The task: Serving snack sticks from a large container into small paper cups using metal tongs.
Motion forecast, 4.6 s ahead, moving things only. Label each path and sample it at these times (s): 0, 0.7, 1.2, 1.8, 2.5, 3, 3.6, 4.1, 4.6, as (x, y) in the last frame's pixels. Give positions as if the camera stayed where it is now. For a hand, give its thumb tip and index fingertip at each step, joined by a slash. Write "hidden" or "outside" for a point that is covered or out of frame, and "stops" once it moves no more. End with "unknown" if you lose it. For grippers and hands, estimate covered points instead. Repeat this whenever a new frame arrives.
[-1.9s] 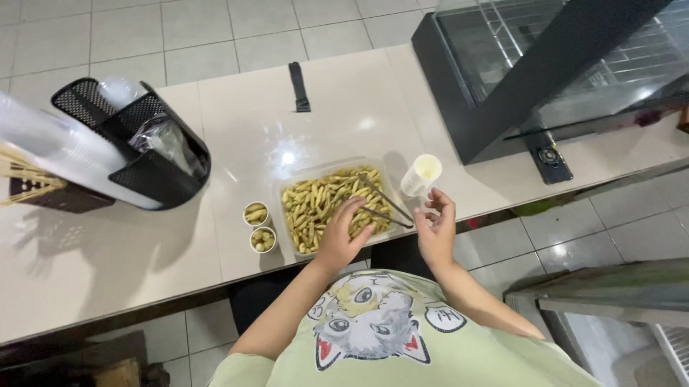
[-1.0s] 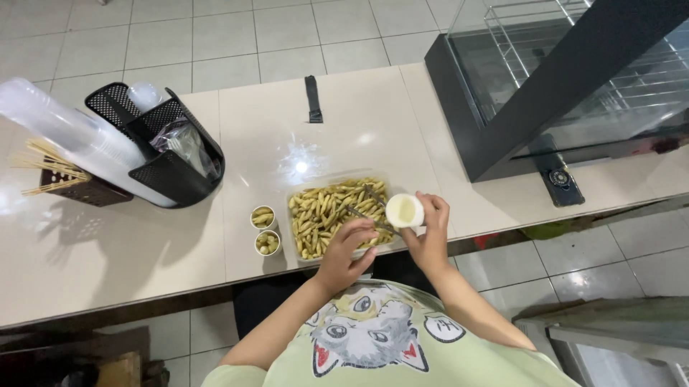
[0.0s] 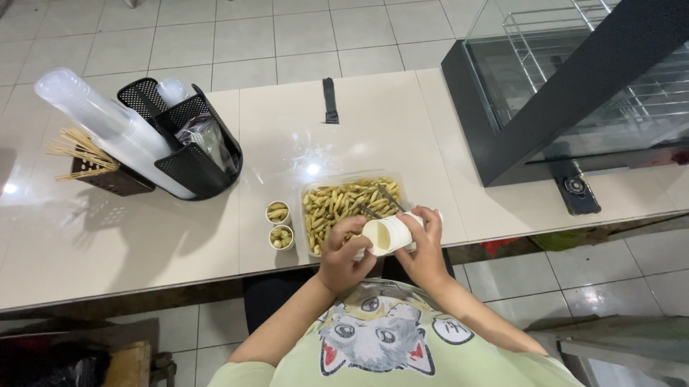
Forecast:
stack of white paper cups: (407, 229) (420, 217) (433, 196) stops
small white paper cup: (377, 238) (370, 228) (378, 234) (357, 226) (325, 212) (323, 212) (318, 218) stops
metal tongs: (381, 204) (381, 204) (381, 204) (381, 204) (362, 213) (346, 237) (331, 240) (368, 204) (381, 193)
left hand: (372, 248)/(368, 244) (382, 243)/(361, 209) (384, 250)/(377, 220) (366, 242)/(354, 210) (338, 223)/(322, 198) (339, 220)/(320, 199) (335, 221)/(311, 206) (338, 223)/(314, 205) (341, 222)/(317, 207)
right hand: (396, 246)/(400, 216) (413, 227)/(428, 199) (419, 207)/(444, 185) (426, 213)/(447, 193) (394, 233)/(395, 205) (399, 240)/(388, 231) (369, 249)/(356, 238) (403, 224)/(401, 211) (408, 217)/(412, 202)

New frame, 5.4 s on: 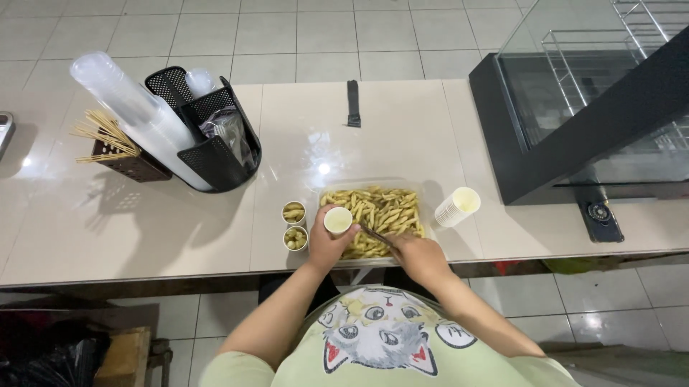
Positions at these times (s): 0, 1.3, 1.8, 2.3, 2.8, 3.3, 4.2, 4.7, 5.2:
metal tongs: (378, 236) (368, 235) (412, 207) (391, 230) (379, 216) (365, 213) (416, 209) (397, 218) (392, 213)
right hand: (393, 250)/(389, 238) (391, 249)/(377, 231) (421, 226)/(423, 214) (403, 246)/(400, 235) (391, 230)/(388, 213) (376, 232)/(373, 218) (422, 233)/(423, 215) (406, 236)/(402, 224) (402, 230)/(399, 218)

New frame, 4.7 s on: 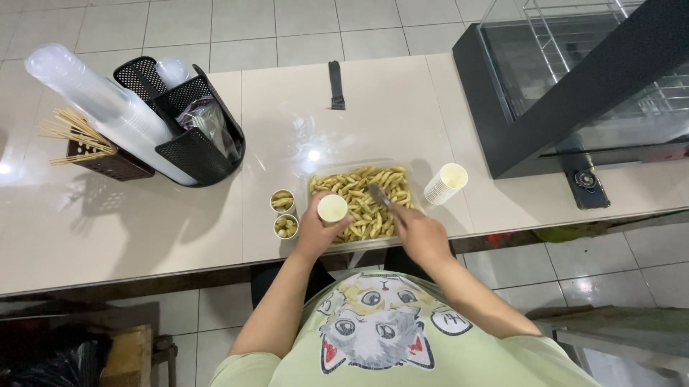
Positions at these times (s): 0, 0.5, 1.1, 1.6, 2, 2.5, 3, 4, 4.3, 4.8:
metal tongs: (385, 202) (381, 197) (397, 188) (387, 187) (382, 189) (386, 198) (393, 192) (393, 228) (393, 234) (360, 228)
right hand: (396, 219)/(391, 207) (391, 213)/(388, 202) (404, 204)/(405, 191) (395, 200)/(395, 190) (395, 205)/(393, 193) (401, 213)/(397, 201) (407, 211)/(404, 198) (412, 236)/(406, 224) (413, 239)/(404, 229) (377, 234)/(367, 224)

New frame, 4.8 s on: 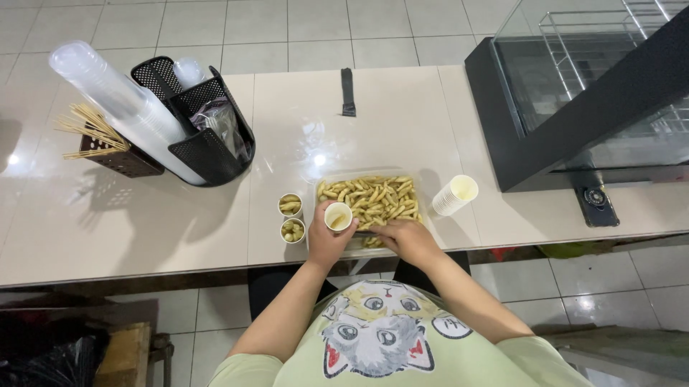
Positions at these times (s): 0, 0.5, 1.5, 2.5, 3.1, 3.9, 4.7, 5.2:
metal tongs: (366, 233) (387, 203) (390, 215) (393, 206) (369, 205) (402, 200) (386, 210) (376, 225)
right hand: (382, 240)/(372, 229) (404, 220)/(401, 207) (399, 228)/(398, 219) (401, 218)/(401, 209) (383, 218)/(381, 206) (413, 216)/(411, 206) (404, 226)/(399, 212) (397, 235)/(391, 225)

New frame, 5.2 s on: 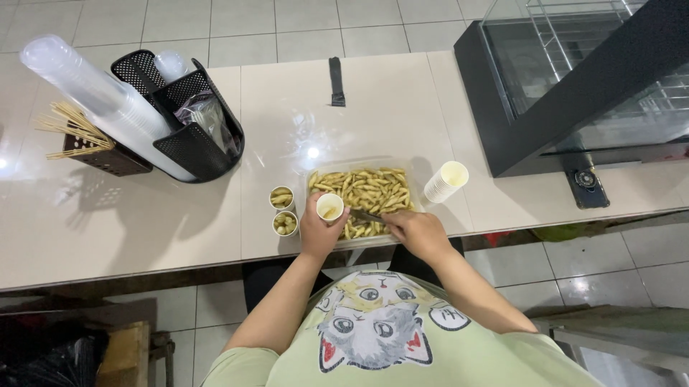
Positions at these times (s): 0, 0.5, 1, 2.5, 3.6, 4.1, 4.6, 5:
metal tongs: (369, 217) (388, 204) (400, 184) (400, 190) (390, 232) (362, 230) (368, 208) (385, 194)
right hand: (390, 227)/(384, 217) (403, 217)/(400, 209) (408, 197)/(411, 187) (410, 207)/(411, 196) (407, 234)/(402, 225) (373, 235)/(366, 225) (384, 219)/(383, 208) (399, 208)/(399, 197)

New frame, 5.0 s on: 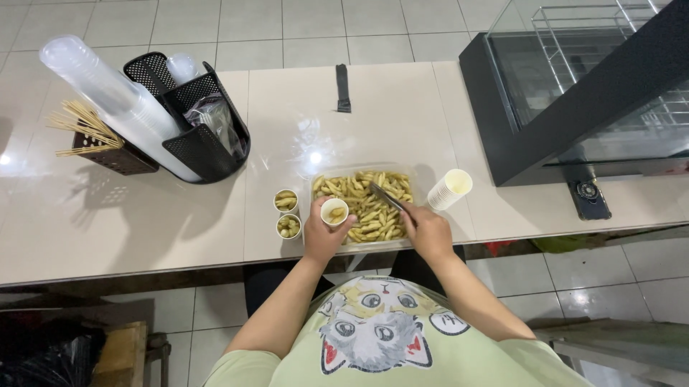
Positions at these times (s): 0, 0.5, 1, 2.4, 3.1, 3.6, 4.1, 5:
metal tongs: (389, 199) (413, 189) (389, 208) (395, 197) (386, 212) (393, 191) (375, 199) (382, 195)
left hand: (354, 217)/(331, 200) (353, 217)/(331, 200) (355, 218)/(331, 200) (352, 219)/(330, 201) (358, 230)/(349, 205) stops
right hand: (402, 213)/(403, 202) (421, 204)/(423, 194) (400, 221)/(400, 213) (407, 216)/(405, 205) (396, 227)/(394, 218) (403, 204)/(403, 194) (389, 214)/(389, 202) (399, 211)/(398, 199)

